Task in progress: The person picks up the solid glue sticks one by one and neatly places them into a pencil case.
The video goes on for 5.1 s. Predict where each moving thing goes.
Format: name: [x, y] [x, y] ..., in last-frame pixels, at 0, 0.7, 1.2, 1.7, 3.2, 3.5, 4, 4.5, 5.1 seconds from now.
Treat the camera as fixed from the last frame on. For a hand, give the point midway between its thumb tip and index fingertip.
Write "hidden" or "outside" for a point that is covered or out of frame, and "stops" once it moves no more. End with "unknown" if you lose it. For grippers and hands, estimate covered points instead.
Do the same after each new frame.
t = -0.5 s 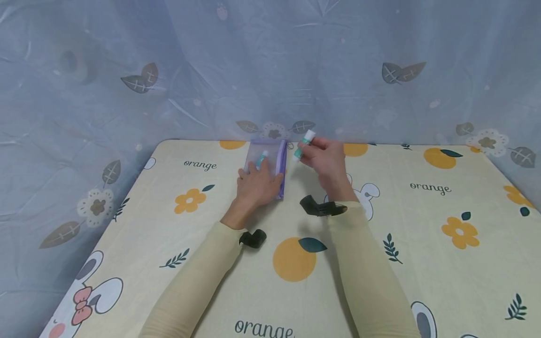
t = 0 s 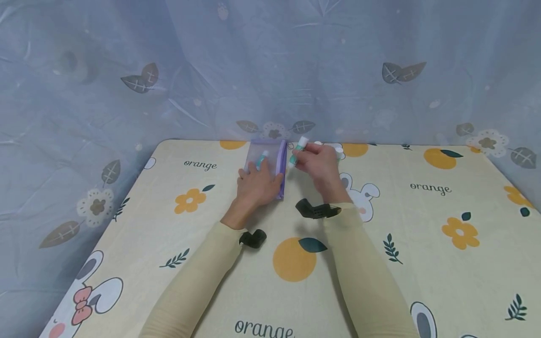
green glue stick with white cap: [297, 153] [293, 162] [290, 166] [289, 169] hidden hidden [267, 162] stops
right hand: [295, 149] [292, 158] [289, 163] [288, 165] [280, 170] [282, 164] [286, 153] [290, 145] [296, 137]

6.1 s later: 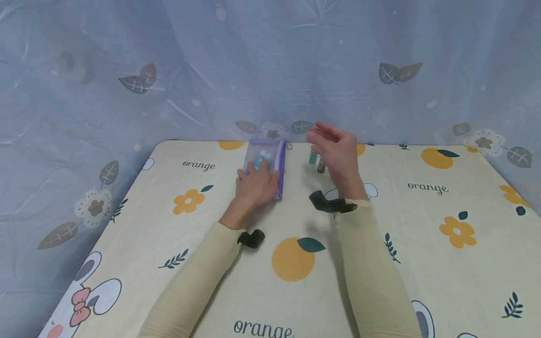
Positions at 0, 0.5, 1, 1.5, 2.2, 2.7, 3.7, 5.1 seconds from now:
right hand: [311, 128] [325, 124] [339, 121] [348, 122] [343, 132] [337, 142] [335, 146] [334, 153]

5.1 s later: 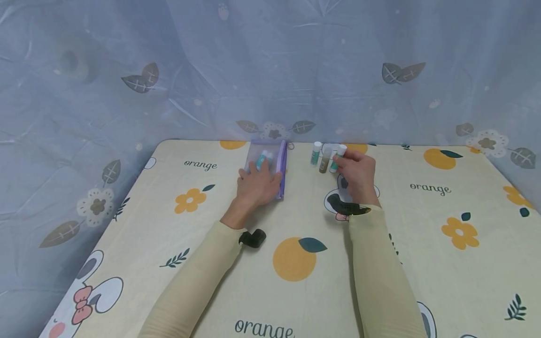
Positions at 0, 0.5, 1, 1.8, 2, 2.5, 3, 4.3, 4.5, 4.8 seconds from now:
green glue stick with white cap: [337, 159] [338, 159] [339, 157] [344, 146] [345, 144] [346, 140] [346, 136] [325, 137] [320, 138] [310, 140]
right hand: [336, 153] [337, 154] [338, 152] [342, 142] [343, 140] [344, 135] [344, 132] [321, 132] [316, 133] [307, 136]

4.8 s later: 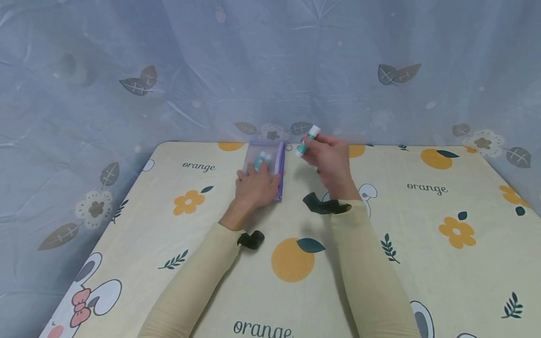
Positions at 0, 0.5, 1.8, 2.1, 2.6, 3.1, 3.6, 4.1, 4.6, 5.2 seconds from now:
green glue stick with white cap: [308, 141] [300, 145] [291, 160] [288, 166] [285, 169] [284, 169] [281, 172] [272, 168] stops
right hand: [305, 137] [297, 140] [290, 157] [286, 163] [283, 165] [282, 166] [280, 172] [278, 168] [281, 166] [286, 157]

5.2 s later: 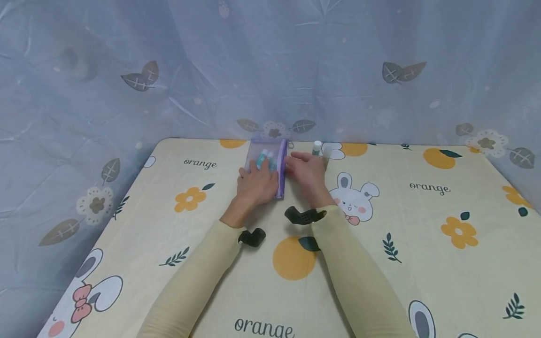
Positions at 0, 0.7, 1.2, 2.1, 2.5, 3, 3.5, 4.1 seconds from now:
right hand: [288, 155] [289, 146] [291, 139] [294, 133] [298, 130] [307, 127] [325, 124] [338, 122]

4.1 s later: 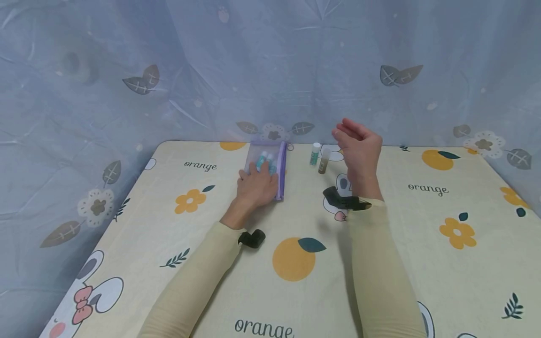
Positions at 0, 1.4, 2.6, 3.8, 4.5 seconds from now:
right hand: [337, 124] [327, 143] [323, 155] [323, 154] [326, 151]

